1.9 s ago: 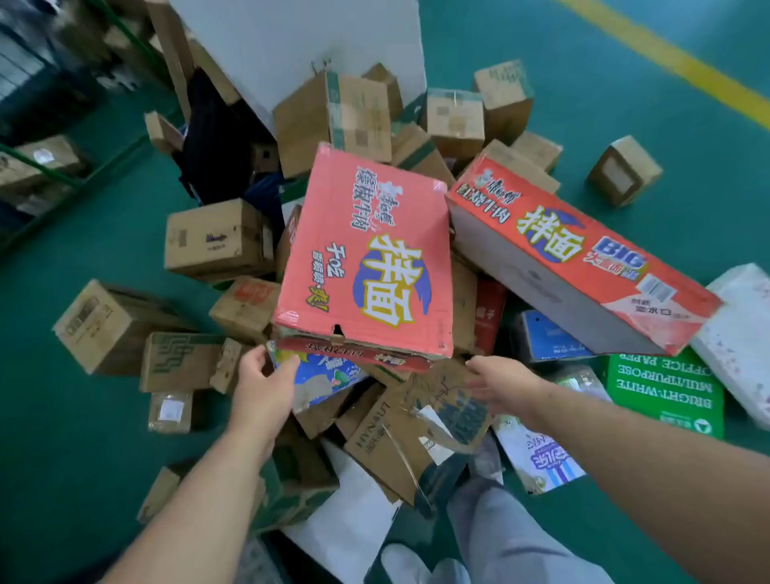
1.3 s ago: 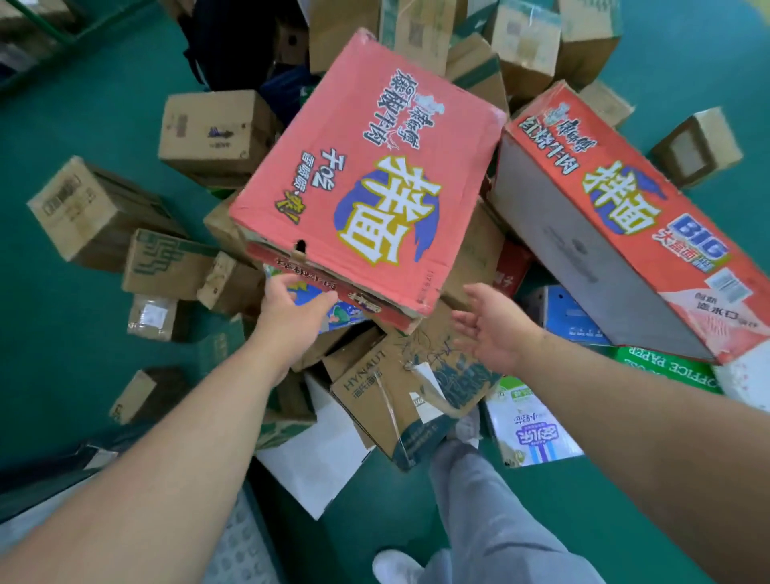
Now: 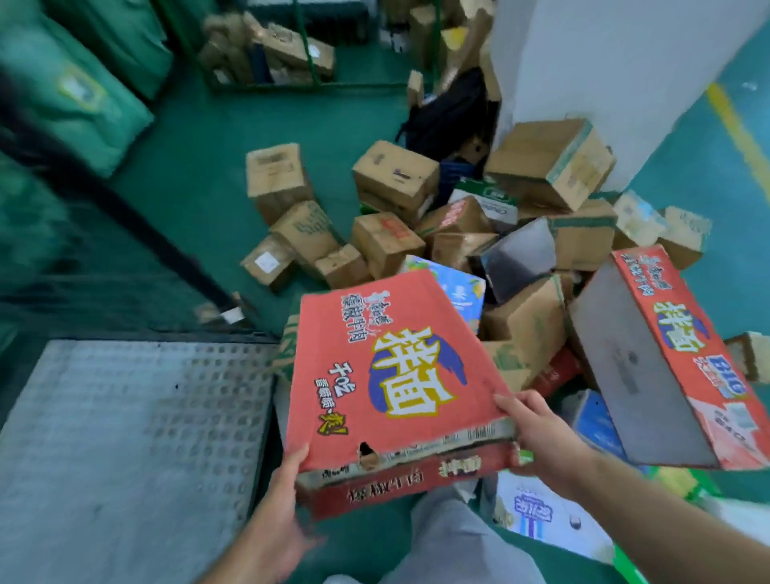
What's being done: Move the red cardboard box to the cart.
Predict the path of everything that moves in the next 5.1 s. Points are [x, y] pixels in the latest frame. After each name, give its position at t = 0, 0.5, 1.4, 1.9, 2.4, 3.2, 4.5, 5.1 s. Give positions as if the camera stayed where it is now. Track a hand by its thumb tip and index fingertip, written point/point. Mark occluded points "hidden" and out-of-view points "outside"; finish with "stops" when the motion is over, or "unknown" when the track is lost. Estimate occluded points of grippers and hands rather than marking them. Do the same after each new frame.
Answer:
pinkish-red noodle carton: [393, 388] outside outside outside outside stops
right hand: [495, 398]/[500, 411] [180, 578]/[224, 574] outside outside outside outside outside outside

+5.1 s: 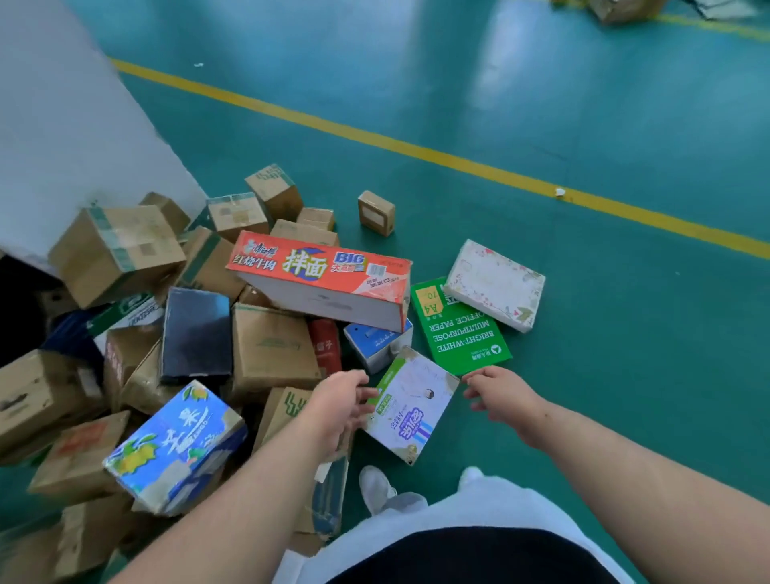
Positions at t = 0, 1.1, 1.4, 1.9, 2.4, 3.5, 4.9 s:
orange-red BIG noodle carton: [322, 278] [333, 267] [324, 284] [421, 339] outside outside outside
left hand: [361, 375]/[368, 381] [409, 241]/[410, 265] [396, 269]/[369, 300] [376, 405]/[401, 400] outside unknown
right hand: [472, 379]/[465, 386] [494, 295]/[486, 301] [502, 298]/[493, 304] [499, 266]/[489, 291] [480, 517]/[497, 549] outside outside

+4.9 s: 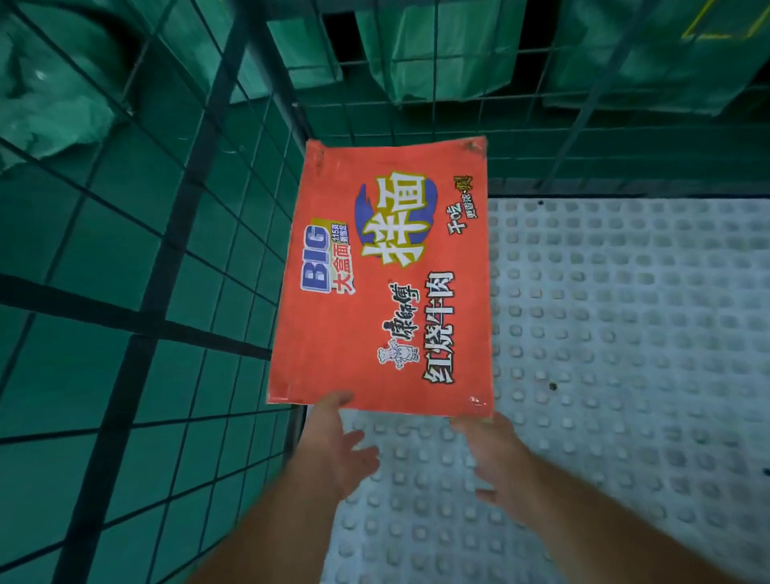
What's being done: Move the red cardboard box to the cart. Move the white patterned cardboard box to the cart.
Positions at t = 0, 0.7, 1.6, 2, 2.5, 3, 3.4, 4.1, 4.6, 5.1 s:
orange-red BIG noodle carton: [387, 275] [408, 215] stops
left hand: [359, 391]/[360, 417] [364, 475]/[381, 487] unknown
right hand: [444, 421]/[459, 417] [493, 493]/[493, 504] unknown

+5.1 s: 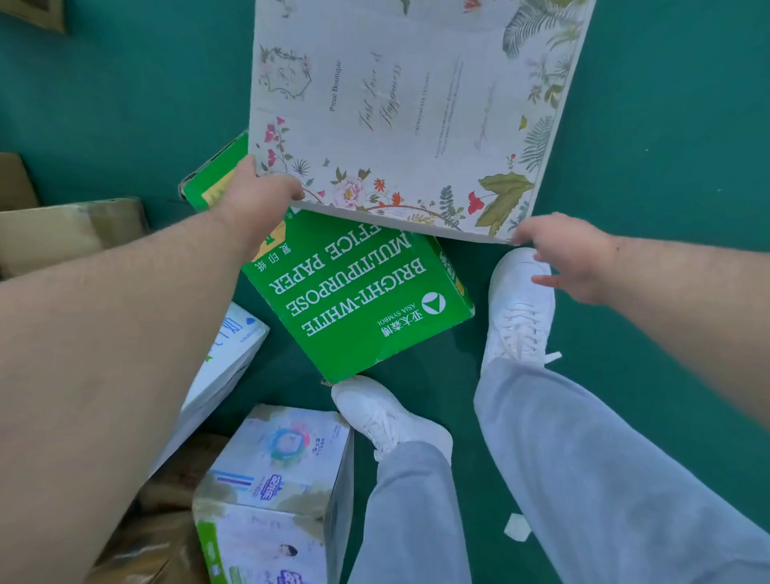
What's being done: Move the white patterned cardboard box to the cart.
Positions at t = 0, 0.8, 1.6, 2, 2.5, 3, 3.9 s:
white floral-patterned box: [409, 102] outside hidden hidden outside outside outside
left hand: [290, 189]/[256, 165] outside unknown

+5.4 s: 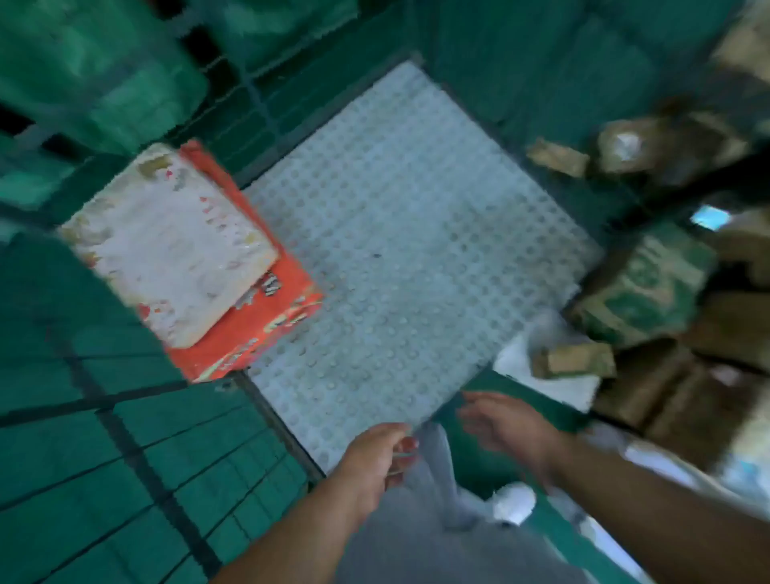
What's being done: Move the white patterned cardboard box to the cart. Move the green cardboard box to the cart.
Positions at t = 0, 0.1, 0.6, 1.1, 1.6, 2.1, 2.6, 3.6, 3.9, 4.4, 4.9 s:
left hand: [409, 428]/[413, 433] [466, 442]/[468, 446] outside outside outside outside outside outside outside outside outside
right hand: [467, 416]/[459, 405] [549, 423]/[535, 413] outside outside outside outside outside outside outside outside outside

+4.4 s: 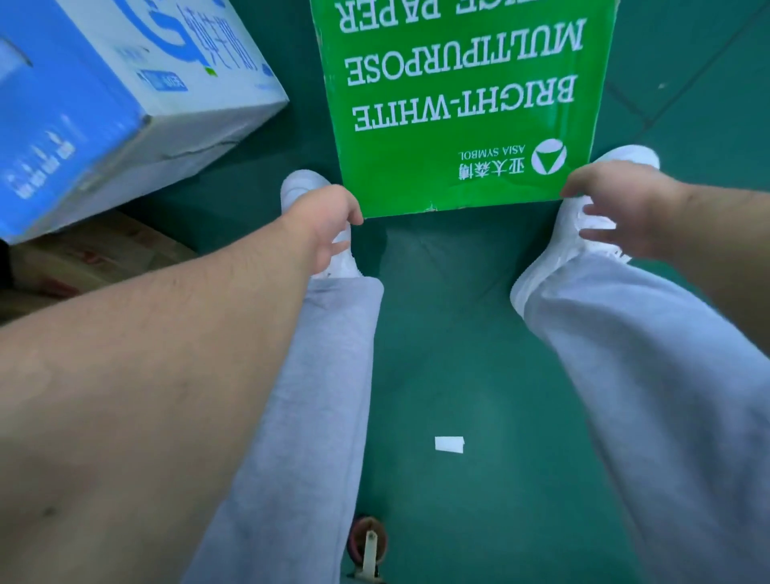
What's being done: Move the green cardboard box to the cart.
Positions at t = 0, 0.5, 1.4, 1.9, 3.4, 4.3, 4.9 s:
green A4 office paper box: [463, 78] [656, 206] hidden hidden outside outside outside
left hand: [357, 227]/[346, 200] [96, 509]/outside unknown

